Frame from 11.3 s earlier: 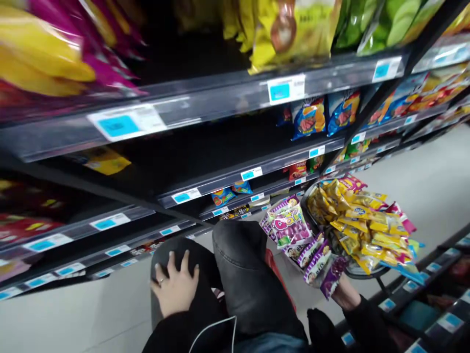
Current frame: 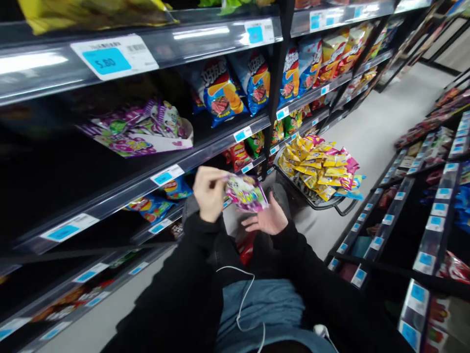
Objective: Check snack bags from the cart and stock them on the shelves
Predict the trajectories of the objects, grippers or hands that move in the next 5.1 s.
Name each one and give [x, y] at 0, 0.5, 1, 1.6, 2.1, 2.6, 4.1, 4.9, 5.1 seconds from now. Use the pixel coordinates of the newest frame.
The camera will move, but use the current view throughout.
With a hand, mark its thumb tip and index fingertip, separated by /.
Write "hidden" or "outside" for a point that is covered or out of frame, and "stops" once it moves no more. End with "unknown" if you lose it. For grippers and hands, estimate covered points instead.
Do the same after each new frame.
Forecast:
purple and white grape candy packet: [246, 193] [228, 206] [232, 206] [232, 205] [232, 208] [235, 209] [237, 208] [223, 200] [235, 206]
left hand: [219, 171]/[220, 174] [222, 210]/[218, 194] [226, 210]/[223, 195] [224, 207]/[225, 203] [225, 209]/[222, 210] [230, 216]/[226, 214] [231, 214]/[232, 210] [227, 206]/[220, 195] [232, 221]/[230, 199]
right hand: [266, 196]/[246, 205] [237, 210]/[239, 193] [240, 209]/[244, 190] [244, 203]/[248, 196] [242, 209]/[248, 205] [249, 199]/[252, 200] [248, 206]/[247, 206] [234, 219]/[239, 224] [249, 200]/[252, 199]

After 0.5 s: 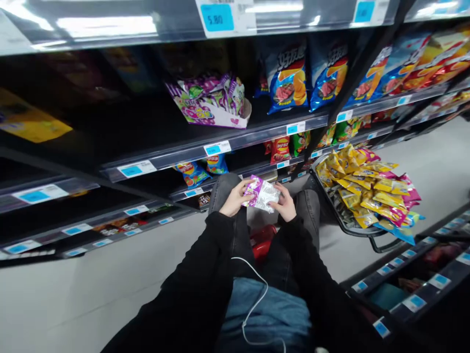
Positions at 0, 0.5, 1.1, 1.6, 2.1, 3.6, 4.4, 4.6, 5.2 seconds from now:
purple and white grape candy packet: [261, 194] [263, 195] [264, 194] [263, 197] [267, 199] [268, 199] [258, 186] [267, 196] [272, 193]
left hand: [256, 196]/[255, 179] [258, 197]/[258, 181] [257, 193]/[257, 190] [257, 196]/[253, 196] [260, 205]/[256, 201] [261, 203]/[263, 199] [261, 193]/[255, 181] [263, 210]/[265, 188] [268, 200]/[267, 185]
right hand: [268, 201]/[274, 185] [271, 201]/[278, 183] [277, 197]/[282, 191] [274, 202]/[280, 201] [283, 194]/[284, 196] [279, 201]/[278, 200] [262, 208]/[265, 216] [283, 196]/[286, 195] [284, 197]/[285, 190]

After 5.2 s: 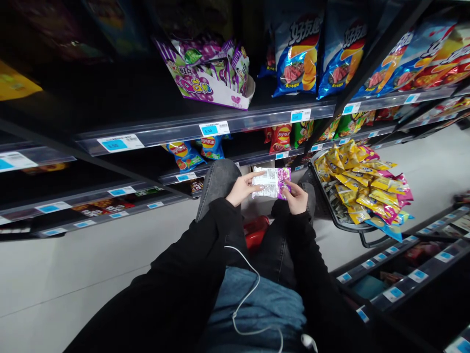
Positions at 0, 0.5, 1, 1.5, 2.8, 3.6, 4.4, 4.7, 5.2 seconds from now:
purple and white grape candy packet: [270, 182] [271, 185] [269, 187] [267, 186] [270, 193] [268, 192] [265, 192] [268, 193] [272, 194]
left hand: [265, 190]/[265, 174] [263, 187]/[262, 173] [261, 183]/[261, 182] [258, 178]/[254, 186] [266, 190]/[266, 183] [260, 184]/[257, 186] [260, 184]/[255, 187] [261, 188]/[258, 186] [261, 190]/[257, 192]
right hand: [282, 188]/[283, 181] [281, 194]/[283, 183] [285, 185]/[284, 190] [285, 182]/[286, 191] [285, 187]/[286, 194] [281, 189]/[284, 195] [276, 193]/[278, 186] [280, 191]/[278, 187] [287, 187]/[282, 186]

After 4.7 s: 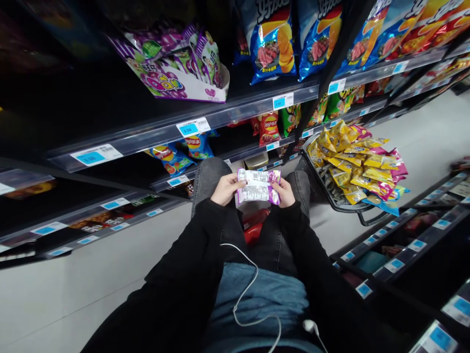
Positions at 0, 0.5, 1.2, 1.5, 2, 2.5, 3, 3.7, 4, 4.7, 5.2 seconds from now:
grape candy display box with purple packets: [175, 67] [175, 67] [175, 67] [175, 67] [175, 67] [175, 67] [175, 67] [175, 67] [175, 67] [175, 67] [160, 61]
purple and white grape candy packet: [258, 186] [262, 187] [259, 179] [260, 180] [261, 179] [264, 183] [260, 185] [265, 193] [245, 115] [237, 76] [230, 83]
left hand: [248, 183]/[247, 181] [250, 184]/[246, 188] [244, 178]/[242, 179] [247, 179]/[244, 168] [247, 175]/[246, 177] [259, 195]/[255, 190] [256, 198]/[255, 192] [262, 198]/[263, 192] [251, 122]/[249, 121] [241, 72]/[226, 53] [208, 95]/[205, 100]
right hand: [270, 183]/[268, 179] [277, 178]/[272, 178] [280, 184]/[272, 179] [273, 183]/[272, 179] [277, 177]/[278, 171] [278, 177]/[278, 176] [276, 177]/[276, 180] [284, 176]/[277, 176] stops

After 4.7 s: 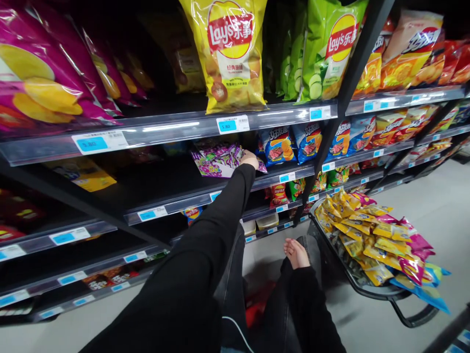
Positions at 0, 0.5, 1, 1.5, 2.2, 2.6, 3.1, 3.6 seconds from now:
grape candy display box with purple packets: [218, 161] [216, 161] [216, 168] [214, 173] stops
purple and white grape candy packet: hidden hidden hidden [216, 160] [255, 237] [260, 241] [258, 239] [256, 239]
left hand: [261, 163]/[253, 153] [239, 177]/[236, 178] [218, 168]/[217, 154] [217, 159]/[222, 160] [244, 238]/[248, 223] [254, 245]/[256, 234] [254, 243]/[253, 235] [253, 242]/[252, 237]
right hand: [290, 240]/[287, 241] [290, 240]/[288, 241] [288, 241]/[287, 241] [277, 239]/[274, 239] [263, 241]/[270, 219] [270, 245]/[276, 225] [270, 242]/[273, 232] [270, 240]/[275, 242]

